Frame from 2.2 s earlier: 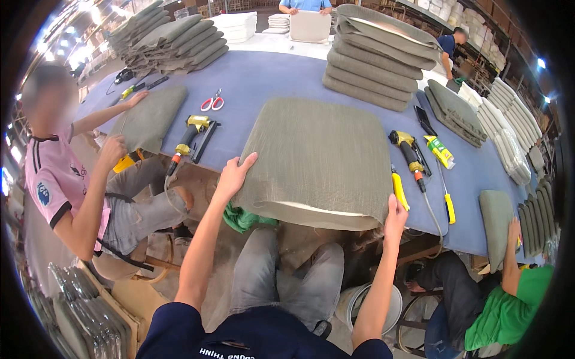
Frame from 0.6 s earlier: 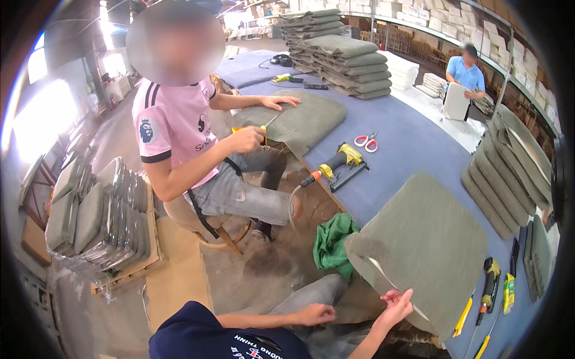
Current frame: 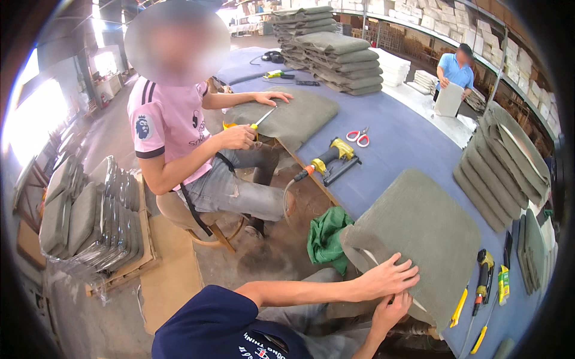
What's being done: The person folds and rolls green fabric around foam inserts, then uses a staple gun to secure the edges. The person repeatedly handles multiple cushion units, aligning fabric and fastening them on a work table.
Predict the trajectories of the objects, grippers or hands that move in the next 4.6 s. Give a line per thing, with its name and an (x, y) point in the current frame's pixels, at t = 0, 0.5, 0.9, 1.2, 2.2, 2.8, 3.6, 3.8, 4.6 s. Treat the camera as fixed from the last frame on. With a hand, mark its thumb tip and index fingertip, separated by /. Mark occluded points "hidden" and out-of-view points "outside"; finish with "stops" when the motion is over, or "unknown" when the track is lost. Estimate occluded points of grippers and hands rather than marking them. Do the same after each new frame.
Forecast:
left hand: (400, 285)/(417, 273) (404, 272)/(401, 269) (399, 280)/(397, 276) (422, 256)/(425, 242) (457, 209)/(451, 208) (449, 246)/(455, 227) (441, 261)/(449, 241) unknown
right hand: (390, 292)/(397, 285) (398, 286)/(400, 278) (420, 270)/(406, 266) (408, 281)/(398, 275) (389, 276)/(390, 273) (397, 279)/(398, 275) (398, 281)/(387, 283) (398, 283)/(390, 288) (388, 284)/(372, 287)

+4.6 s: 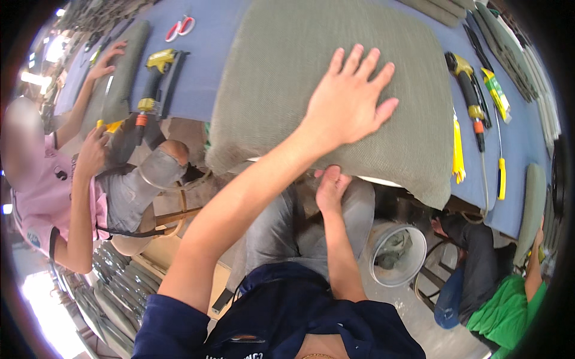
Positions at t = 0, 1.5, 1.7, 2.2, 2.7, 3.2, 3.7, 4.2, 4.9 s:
green fabric-covered cushion: (332, 90) (342, 82) (336, 82) (347, 75) (338, 79) (344, 78) (347, 83) (338, 77) (340, 85)
yellow and black pneumatic staple gun: (467, 88) (467, 88) (467, 88) (467, 75) (456, 236) (352, 213) (339, 201) (377, 218) (486, 159)
left hand: (394, 104)/(389, 65) (330, 162)/(368, 110) (335, 160)/(373, 112) (348, 153)/(392, 115) (350, 155)/(396, 124) (339, 152)/(393, 124) (339, 149)/(388, 122) (321, 169)/(344, 148) (270, 233)/(263, 212)
right hand: (332, 164)/(319, 173) (336, 200)/(342, 204) (471, 138)/(475, 137) (464, 87)/(469, 71) (465, 238)/(467, 211) (333, 211)/(343, 207) (319, 199)/(330, 190) (351, 213)/(369, 202) (469, 149)/(481, 135)

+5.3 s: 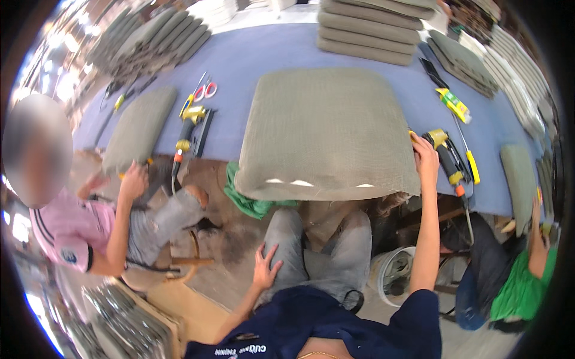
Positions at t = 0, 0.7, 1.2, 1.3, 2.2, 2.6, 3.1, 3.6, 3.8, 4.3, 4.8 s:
green fabric-covered cushion: (325, 135) (329, 129) (328, 134) (333, 135) (323, 143) (324, 141) (327, 138) (309, 128) (329, 127) (329, 129) (322, 128)
left hand: (283, 262)/(277, 245) (263, 167)/(271, 171) (236, 180)/(237, 177) (250, 154)/(240, 150) (275, 170)/(257, 163) (283, 165)/(262, 155) (289, 210)/(301, 195) (265, 179)/(265, 176) (281, 188)/(277, 183) (290, 208)/(291, 200) (291, 220)/(297, 206)
right hand: (417, 151)/(412, 140) (369, 152)/(367, 134) (385, 125)/(388, 106) (389, 121)/(394, 102) (367, 165)/(370, 141) (391, 157)/(402, 132) (320, 219)/(323, 206) (285, 215)/(292, 199) (284, 223)/(289, 205) (278, 220)/(280, 204) (310, 178)/(304, 191)

